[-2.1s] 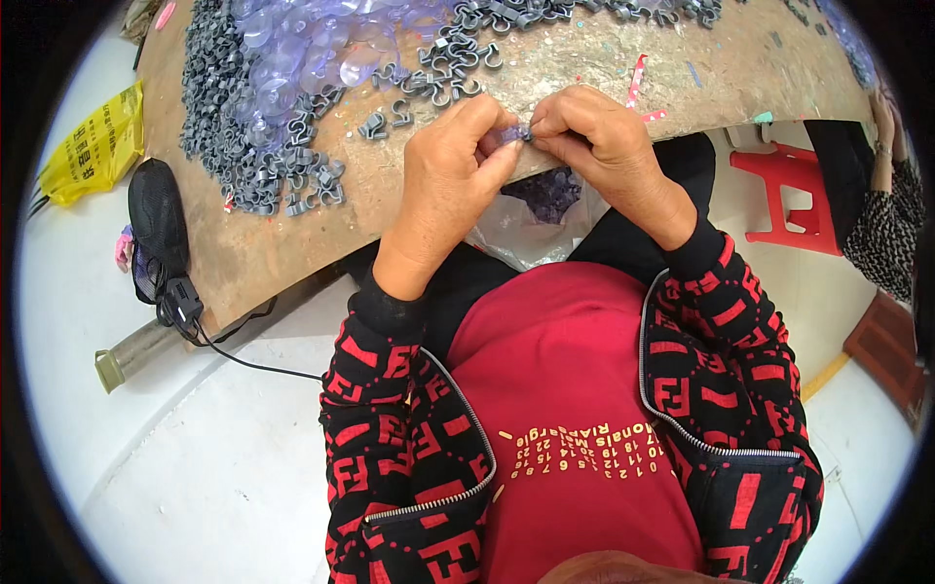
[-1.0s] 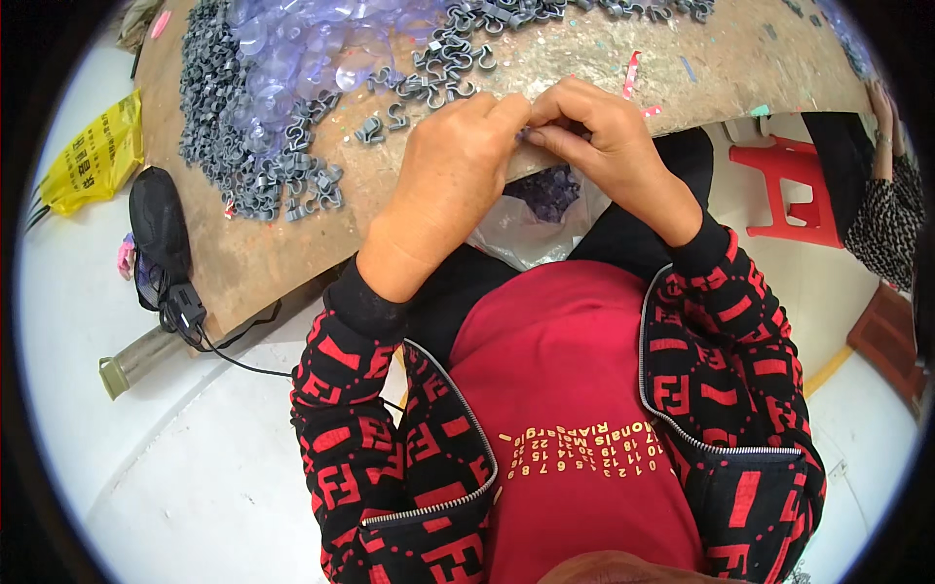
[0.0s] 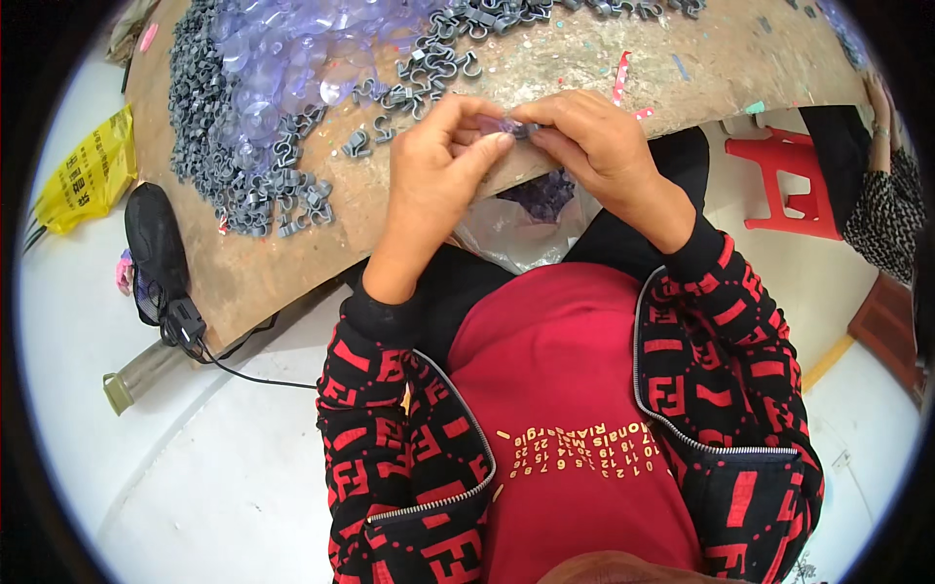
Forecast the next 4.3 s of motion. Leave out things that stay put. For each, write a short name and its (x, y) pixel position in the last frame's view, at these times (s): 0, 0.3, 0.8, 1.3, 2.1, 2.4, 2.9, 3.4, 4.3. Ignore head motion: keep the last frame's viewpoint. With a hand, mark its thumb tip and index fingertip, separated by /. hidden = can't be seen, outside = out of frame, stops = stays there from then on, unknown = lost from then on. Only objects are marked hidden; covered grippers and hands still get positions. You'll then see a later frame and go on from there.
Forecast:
translucent purple suction cup: (497, 127) (482, 139) (512, 157) (512, 155) (516, 165) (512, 158) (521, 170) (511, 159) (521, 161)
gray plastic clip: (524, 130) (533, 120) (527, 151) (530, 153) (533, 158) (529, 151) (533, 133) (535, 166) (543, 166)
left hand: (503, 139)/(497, 122) (479, 134)/(485, 125) (480, 140)/(503, 149) (507, 157)/(511, 146) (515, 171)/(514, 147) (516, 174)/(509, 146) (507, 171)/(505, 130) (507, 164)/(495, 122) (514, 175)/(501, 128)
right hand: (543, 135)/(525, 112) (550, 121)/(529, 104) (546, 141)/(531, 126) (545, 163)/(556, 156) (550, 170)/(554, 158) (548, 158)/(548, 148) (552, 144)/(551, 137) (544, 173)/(528, 143) (557, 171)/(538, 150)

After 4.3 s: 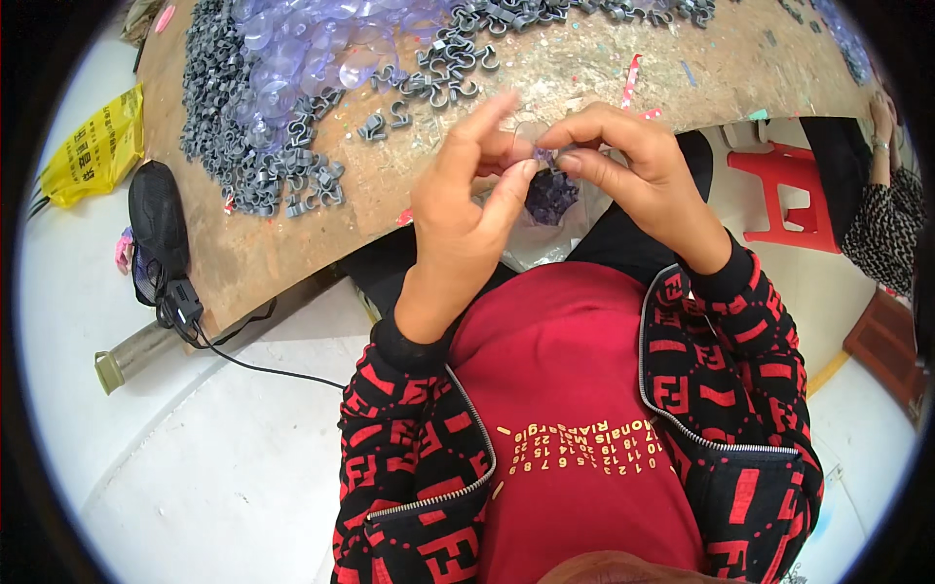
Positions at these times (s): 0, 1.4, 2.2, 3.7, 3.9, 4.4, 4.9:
translucent purple suction cup: (535, 150) (511, 141) (500, 130) (504, 125) (505, 125) (529, 162) hidden
gray plastic clip: (555, 156) (532, 140) (517, 129) (519, 123) (520, 124) (550, 161) hidden
left hand: (526, 164)/(517, 117) (515, 157)/(509, 132) (502, 142)/(504, 121) (511, 135)/(507, 114) (512, 136)/(509, 115) (526, 180)/(529, 155) (387, 125)/(380, 96)
right hand: (569, 162)/(551, 140) (548, 152)/(547, 137) (533, 121)/(534, 118) (532, 118)/(534, 114) (533, 126)/(533, 116) (541, 110)/(529, 94) (556, 97)/(546, 86)

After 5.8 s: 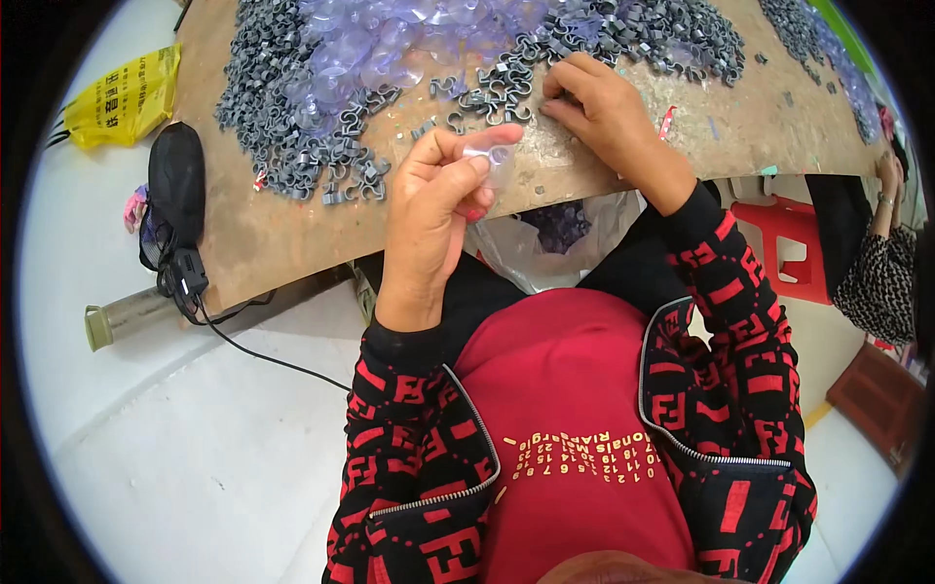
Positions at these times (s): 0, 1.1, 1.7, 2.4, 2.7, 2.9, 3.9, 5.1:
translucent purple suction cup: (486, 159) (557, 162) (571, 178) (569, 184) (566, 174) (554, 168) (563, 176) (553, 178)
gray plastic clip: hidden (597, 156) (606, 179) (592, 173) (587, 171) (580, 165) (606, 169) (580, 175)
left hand: (478, 154)/(471, 158) (523, 155)/(543, 155) (562, 181)/(558, 145) (555, 196)/(560, 170) (546, 186)/(557, 157) (541, 186)/(546, 142) (543, 172)/(548, 142) (556, 191)/(544, 153)
right hand: (552, 104)/(554, 90) (596, 173)/(582, 144) (608, 195)/(610, 165) (597, 196)/(603, 182) (593, 176)/(596, 163) (589, 172)/(588, 154) (614, 173)/(612, 151) (584, 185)/(581, 164)

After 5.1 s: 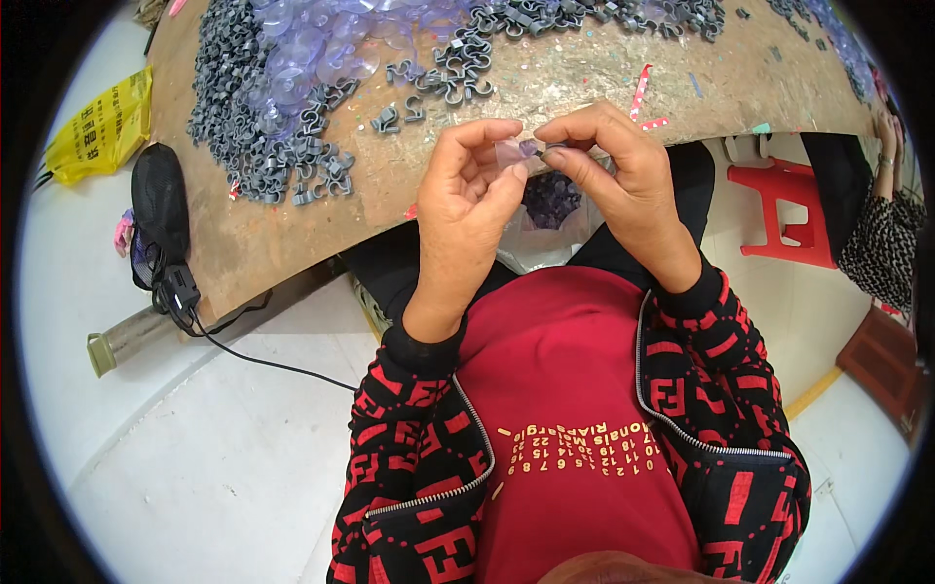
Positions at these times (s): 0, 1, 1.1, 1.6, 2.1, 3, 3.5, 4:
translucent purple suction cup: (519, 152) (525, 146) (517, 132) (529, 128) (529, 129) (528, 131) hidden hidden
gray plastic clip: (548, 146) (548, 142) (540, 132) (547, 127) hidden hidden hidden hidden
left hand: (522, 166)/(506, 126) (512, 155)/(512, 135) (504, 143)/(507, 123) (515, 136)/(525, 113) (516, 137)/(531, 112) (530, 138)/(529, 118) (531, 134)/(529, 125) (525, 126)/(524, 116)
right hand: (554, 156)/(548, 134) (560, 145)/(547, 124) (546, 138)/(534, 115) (553, 132)/(545, 111) (560, 132)/(555, 119) (559, 132)/(555, 126) (558, 127)/(557, 120) (555, 126)/(560, 117)

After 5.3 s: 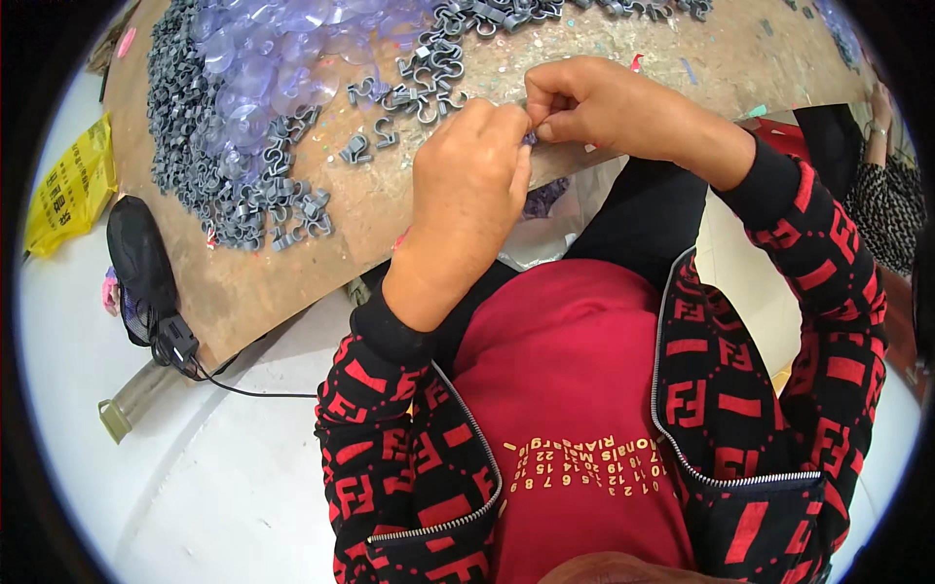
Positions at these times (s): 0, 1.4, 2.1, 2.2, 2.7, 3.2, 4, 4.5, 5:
translucent purple suction cup: (527, 139) (525, 137) (520, 144) (512, 141) (528, 171) (495, 148) (503, 139) (496, 142) (473, 154)
gray plastic clip: hidden hidden (544, 139) (539, 136) (558, 158) (517, 136) (521, 141) stops
left hand: (521, 151)/(526, 128) (524, 156)/(527, 114) (523, 164)/(514, 127) (524, 161)/(512, 127) (535, 188)/(523, 153) (491, 161)/(495, 137) (502, 146)/(501, 129) (502, 156)/(501, 127) (490, 161)/(466, 110)
right hand: (542, 129)/(549, 124) (547, 133)/(552, 131) (555, 144)/(552, 134) (552, 144)/(545, 129) (570, 159)/(558, 144) (532, 136)/(520, 121) (525, 126)/(535, 118) (540, 139)/(528, 122) (531, 151)/(512, 124)

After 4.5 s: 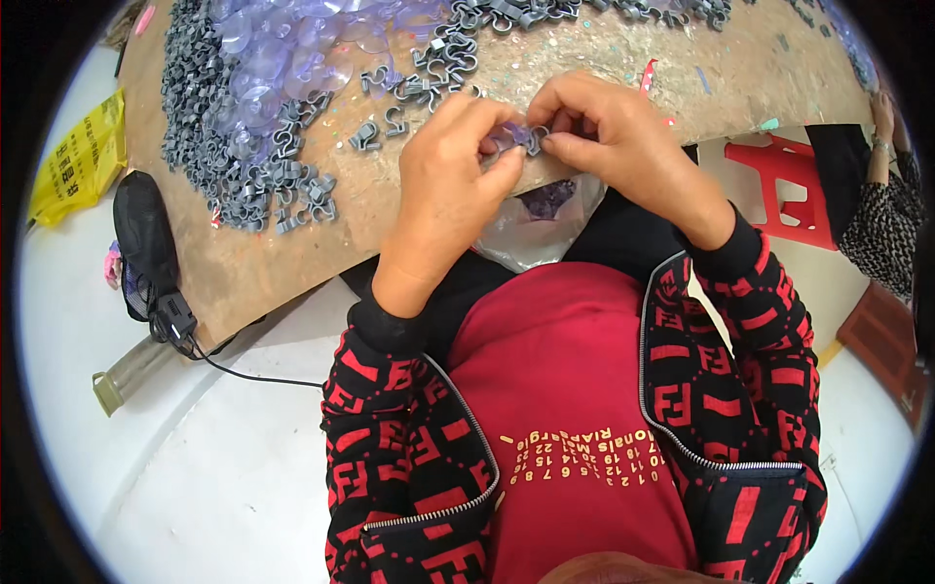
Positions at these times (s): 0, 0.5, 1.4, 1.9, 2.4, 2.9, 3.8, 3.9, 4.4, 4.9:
translucent purple suction cup: (507, 137) (483, 146) (502, 172) (506, 175) (504, 162) (518, 173) (521, 192) (522, 191) (524, 191) (544, 195)
gray plastic clip: (535, 140) (528, 140) (559, 157) (545, 175) (550, 160) (549, 167) (565, 175) (560, 176) (548, 186) (555, 176)
left hand: (513, 151)/(512, 122) (500, 153)/(478, 102) (472, 182)/(502, 120) (483, 189)/(491, 138) (510, 192)/(473, 112) (518, 198)/(508, 141) (515, 202)/(491, 170) (519, 204)/(493, 174) (514, 198)/(504, 182) (527, 202)/(520, 163)
right hand: (551, 137)/(540, 119) (541, 148)/(524, 120) (581, 171)/(569, 123) (557, 183)/(544, 150) (563, 178)/(555, 142) (566, 184)/(559, 144) (588, 185)/(574, 138) (581, 192)/(566, 148) (563, 186)/(559, 167) (583, 204)/(567, 181)

